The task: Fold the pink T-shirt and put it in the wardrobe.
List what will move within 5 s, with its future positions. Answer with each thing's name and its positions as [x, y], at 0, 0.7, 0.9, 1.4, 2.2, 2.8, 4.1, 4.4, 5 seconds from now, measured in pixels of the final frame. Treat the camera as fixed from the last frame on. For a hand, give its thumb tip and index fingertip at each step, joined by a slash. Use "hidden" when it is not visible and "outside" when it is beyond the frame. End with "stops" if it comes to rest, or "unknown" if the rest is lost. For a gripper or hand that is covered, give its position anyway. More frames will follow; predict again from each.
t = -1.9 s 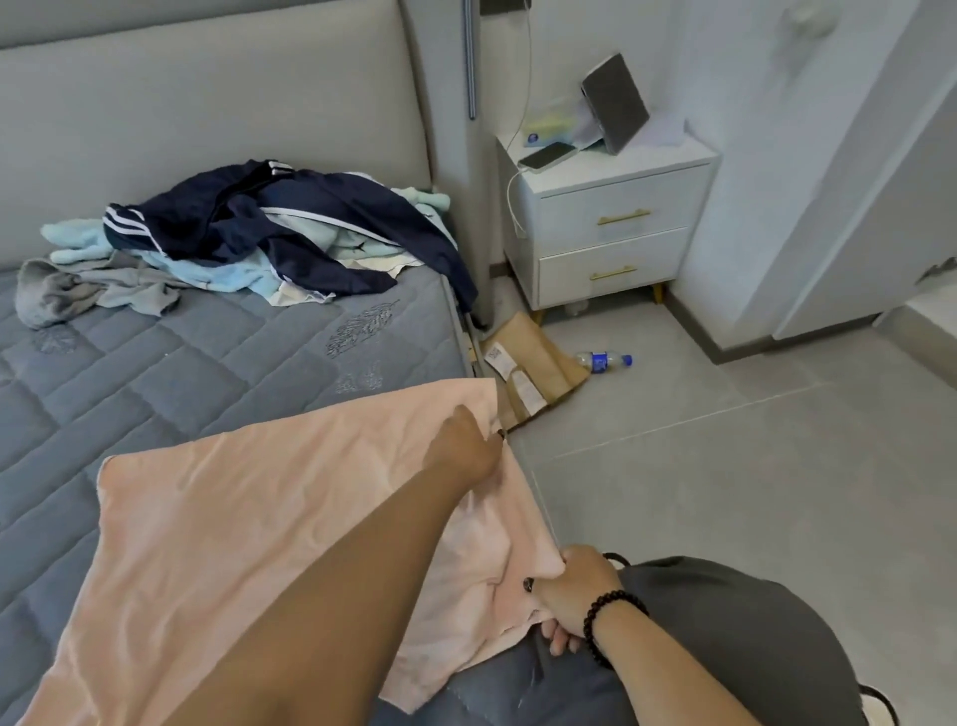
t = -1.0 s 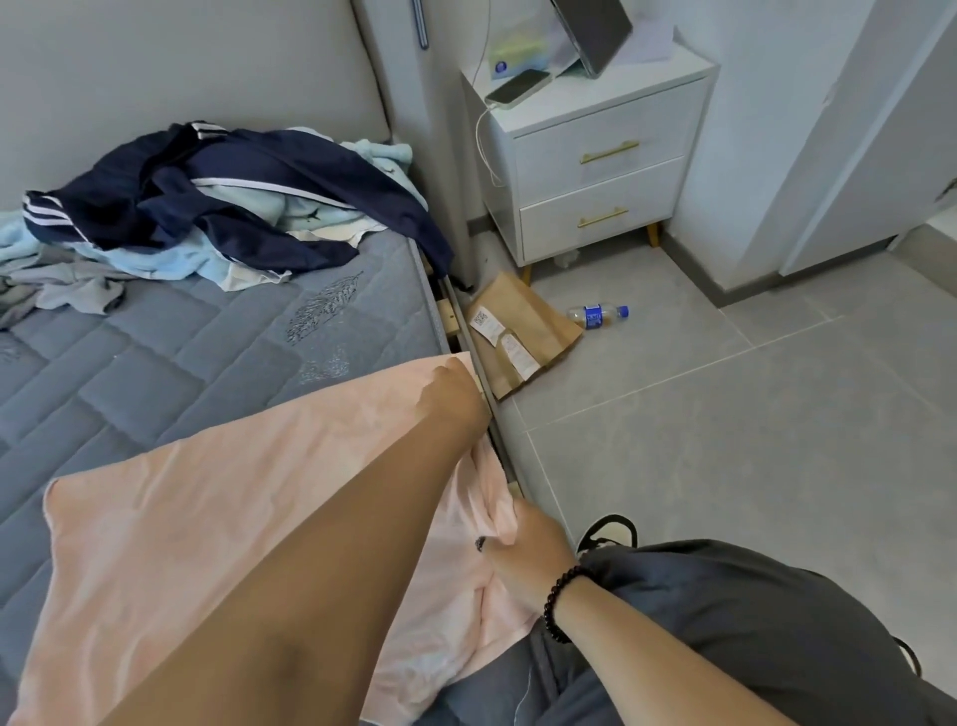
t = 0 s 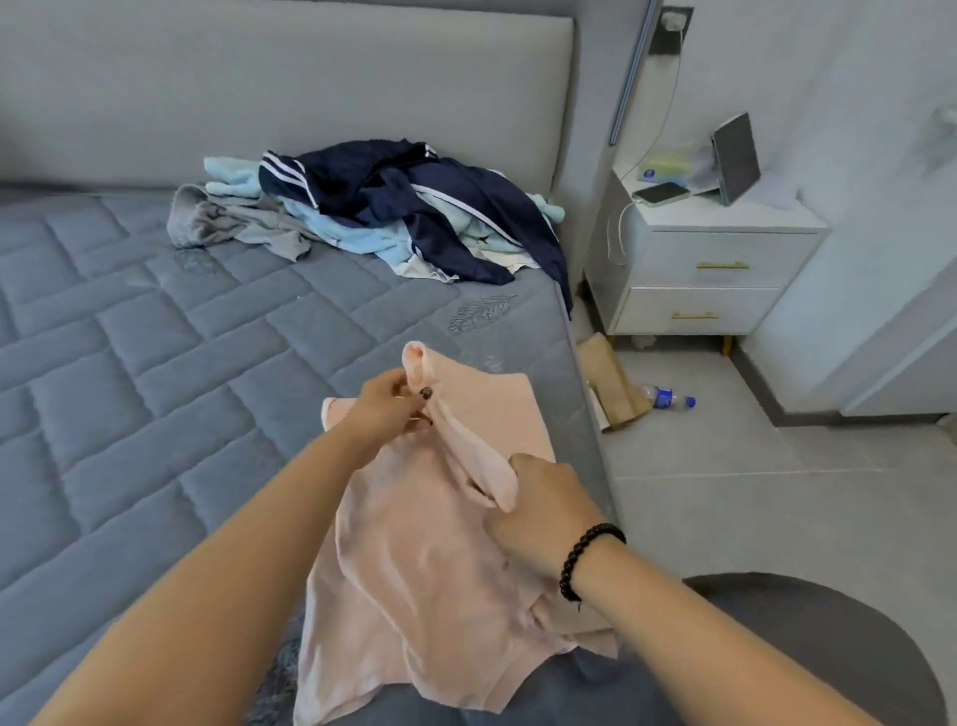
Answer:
pink T-shirt: [441, 524] [421, 528] [409, 520] [415, 540] [415, 546] [418, 553] [403, 465] [408, 441] [404, 442]
left hand: [422, 400]/[430, 391] [338, 437]/[327, 432] [309, 439]/[315, 445] [305, 557]/[307, 602] [320, 637]/[296, 666] [325, 650]/[291, 666] [295, 431]/[300, 429] [313, 399]/[324, 396] [304, 468]/[311, 474]
right hand: [489, 503]/[501, 496] [312, 693]/[298, 650] [420, 585]/[407, 565] [513, 592]/[530, 588] [545, 649]/[543, 635] [554, 650]/[559, 632] [509, 404]/[500, 405] [485, 380]/[480, 379] [486, 443]/[499, 439]

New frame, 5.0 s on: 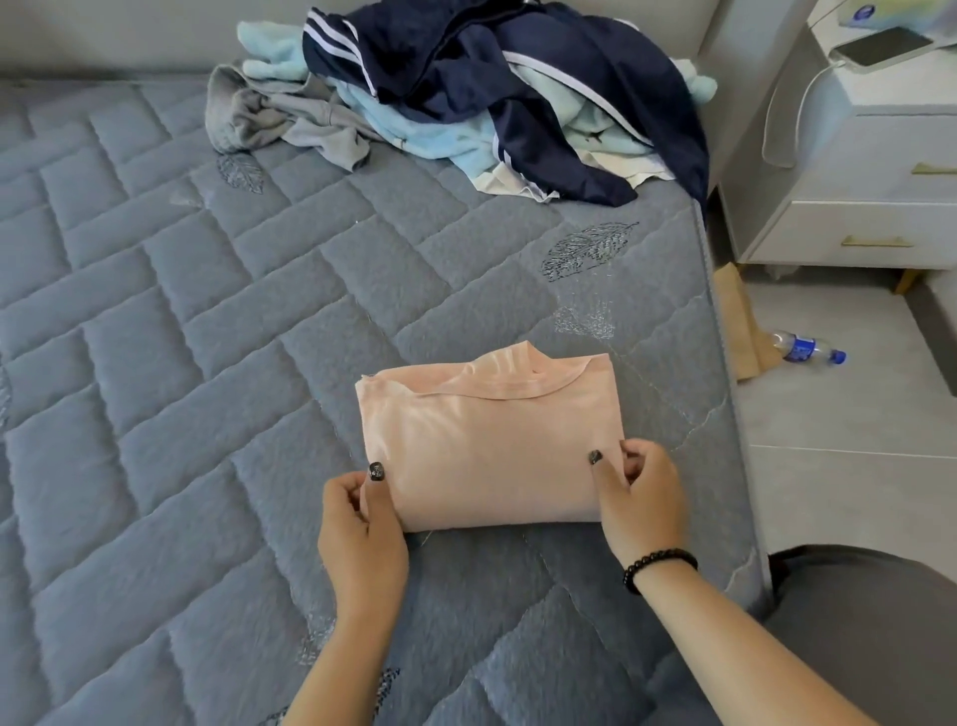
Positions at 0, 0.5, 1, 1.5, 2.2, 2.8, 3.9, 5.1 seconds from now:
pink T-shirt: [490, 445] [511, 450] [516, 445] [517, 446] [741, 576] outside hidden hidden
left hand: [368, 474]/[376, 484] [422, 448]/[404, 421] [499, 449]/[495, 383] [458, 443]/[382, 440] [583, 508]/[561, 484] outside unknown
right hand: [597, 451]/[613, 444] [593, 462]/[579, 444] [522, 432]/[505, 379] [578, 436]/[618, 404] [770, 469]/[771, 476] outside unknown

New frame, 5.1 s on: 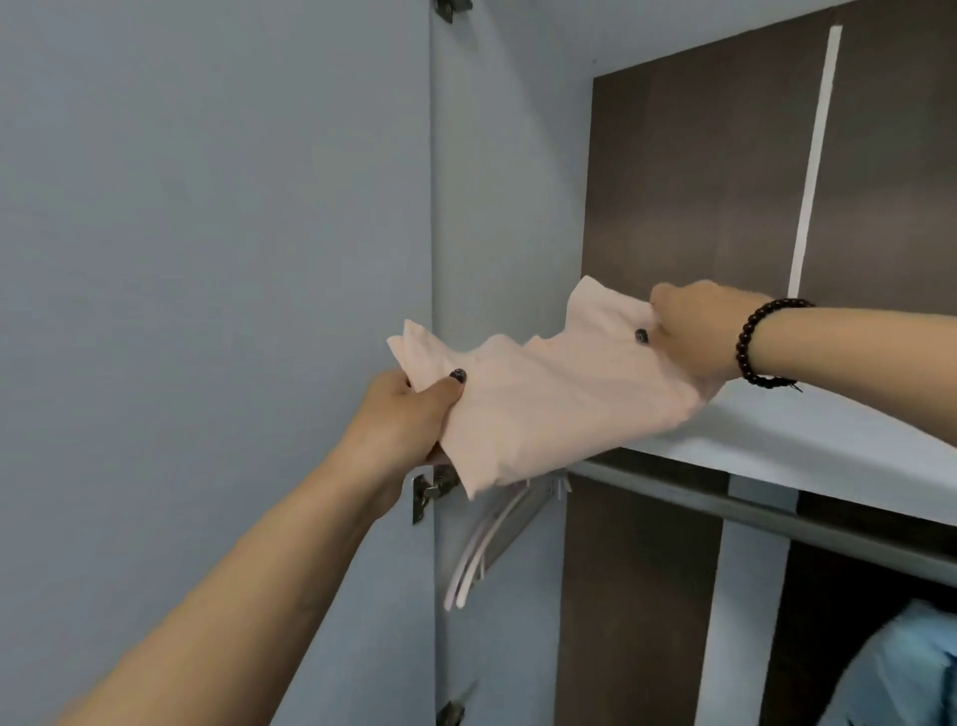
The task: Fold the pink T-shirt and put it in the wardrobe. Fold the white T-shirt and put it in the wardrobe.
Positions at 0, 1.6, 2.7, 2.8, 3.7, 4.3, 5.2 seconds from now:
pink T-shirt: [550, 397] [550, 360] [495, 484] [495, 484] hidden hidden hidden
left hand: [453, 381]/[465, 392] [561, 371]/[532, 358] outside outside unknown
right hand: [638, 322]/[671, 322] [556, 361]/[561, 366] outside outside unknown

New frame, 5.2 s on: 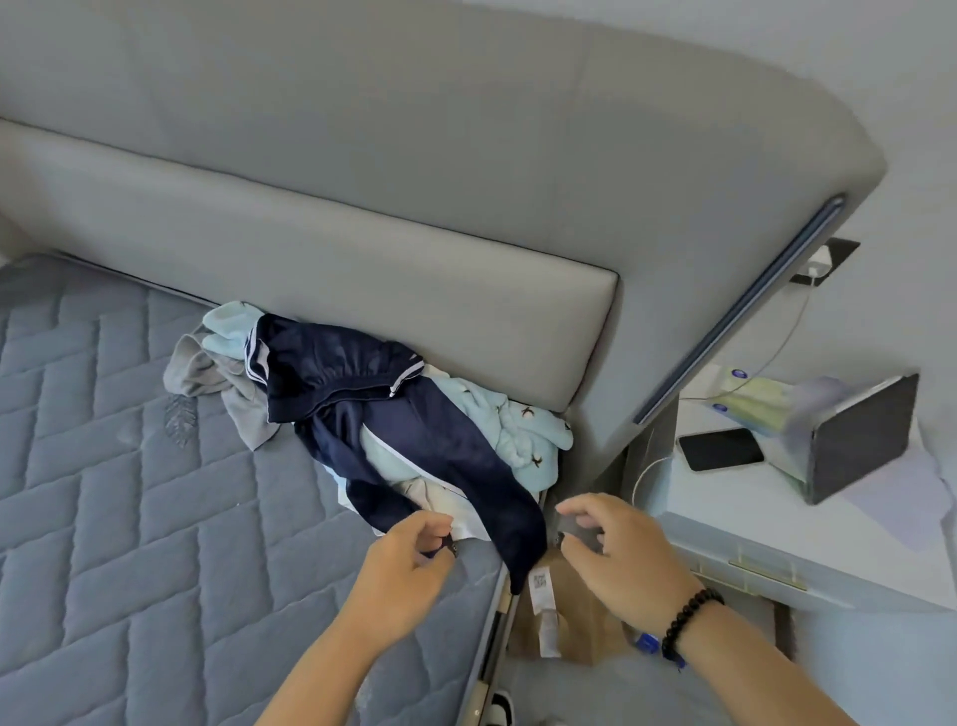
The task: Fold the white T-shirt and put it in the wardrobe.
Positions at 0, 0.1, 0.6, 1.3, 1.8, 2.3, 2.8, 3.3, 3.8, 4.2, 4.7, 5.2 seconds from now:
white T-shirt: [441, 503] [441, 503] [443, 507] [425, 421] [360, 294] [419, 355] [600, 362] outside outside hidden hidden hidden
navy jacket with white stripes: [366, 404] [366, 404] [376, 404] [377, 402] [430, 415] [343, 427] stops
light blue fleece garment: [501, 427] [501, 427] [501, 427] [513, 461] [449, 490] [433, 445] stops
left hand: [449, 548]/[460, 524] [439, 545]/[448, 522] [458, 543]/[459, 506] [412, 413]/[423, 421] [314, 197]/[332, 211] outside [442, 43]/[476, 64] outside/[749, 687] outside unknown
right hand: [559, 532]/[548, 505] [536, 526]/[526, 502] [500, 558]/[495, 544] [483, 508]/[486, 467] [373, 418]/[418, 323] [505, 256]/[496, 288] [783, 221]/[739, 257] unknown

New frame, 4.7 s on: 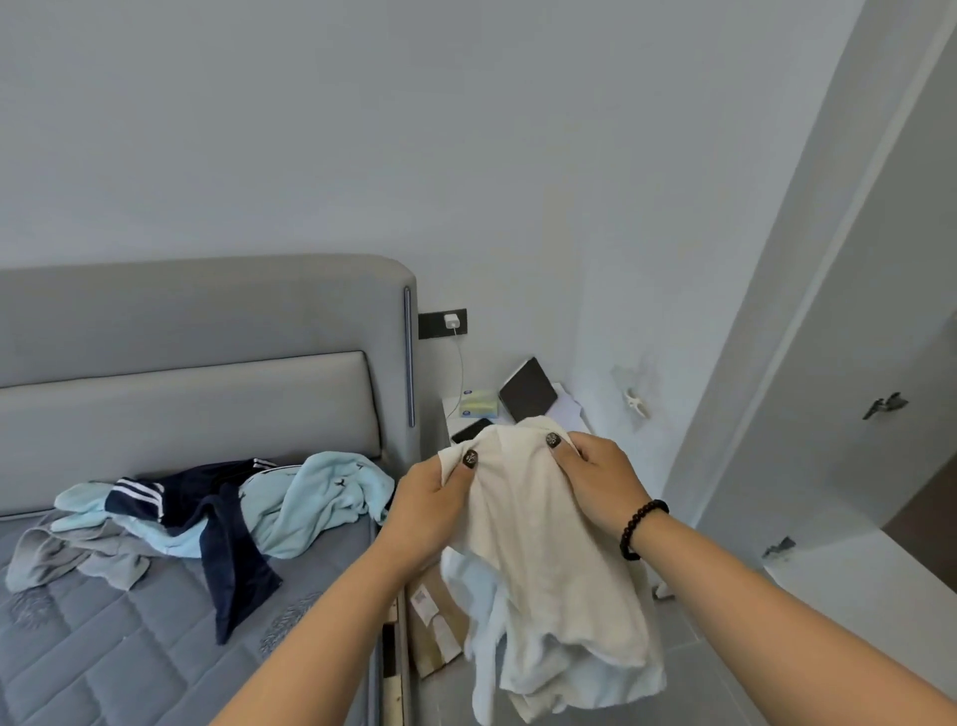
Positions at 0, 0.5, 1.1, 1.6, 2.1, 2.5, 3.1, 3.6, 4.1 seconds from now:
white T-shirt: [546, 569] [551, 540] [560, 506] [589, 547] [675, 558] [651, 571] [570, 542] [564, 571] [551, 558]
left hand: [470, 454]/[482, 474] [523, 383]/[556, 401] [543, 335]/[567, 337] [552, 442]/[517, 382] [624, 449]/[634, 467] [681, 453]/[674, 455] [501, 426]/[498, 434] [520, 464]/[540, 466] [539, 412]/[550, 416]
right hand: [552, 434]/[581, 464] [601, 484]/[596, 514] [582, 543]/[586, 540] [583, 434]/[599, 463] [640, 479]/[652, 482] [689, 527]/[713, 537] [579, 446]/[583, 474] [556, 469]/[563, 495] [613, 543]/[602, 541]

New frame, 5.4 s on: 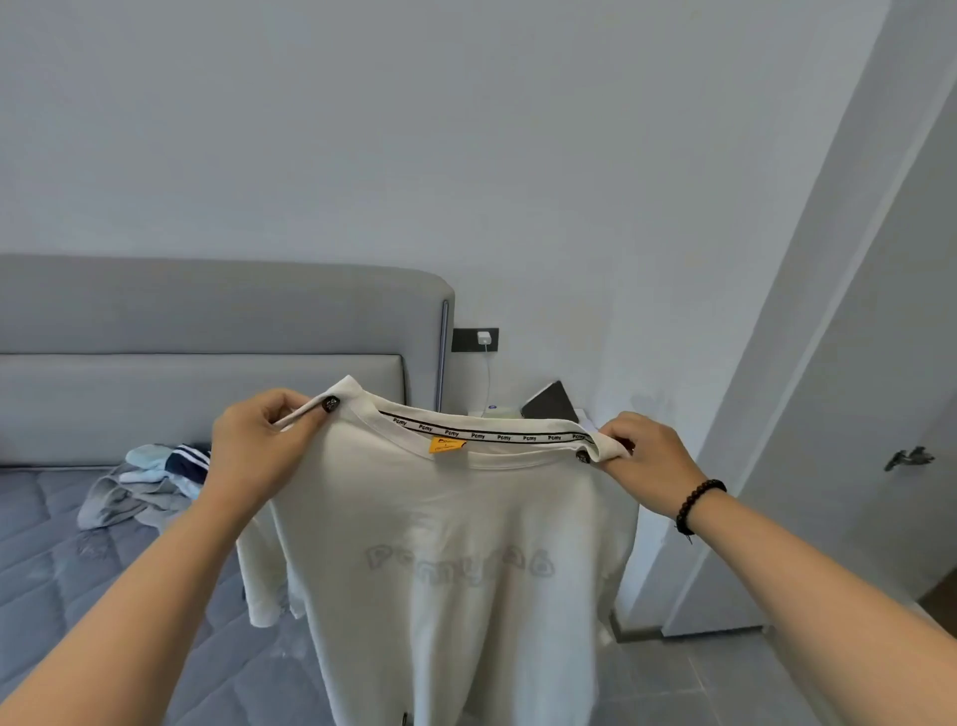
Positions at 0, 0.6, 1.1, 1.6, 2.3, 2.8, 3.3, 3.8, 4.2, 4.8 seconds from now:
white T-shirt: [449, 591] outside outside [177, 680] [252, 642] [260, 690] [259, 707] outside outside outside
left hand: [325, 402]/[321, 421] [18, 529]/[12, 572] outside [22, 563]/[13, 575] [187, 605]/[171, 587] outside outside outside outside outside
right hand: [585, 456]/[594, 458] [575, 562]/[612, 542] [363, 592]/[420, 605] [277, 512]/[306, 519] [291, 549]/[289, 540] outside/[285, 691] outside outside outside outside

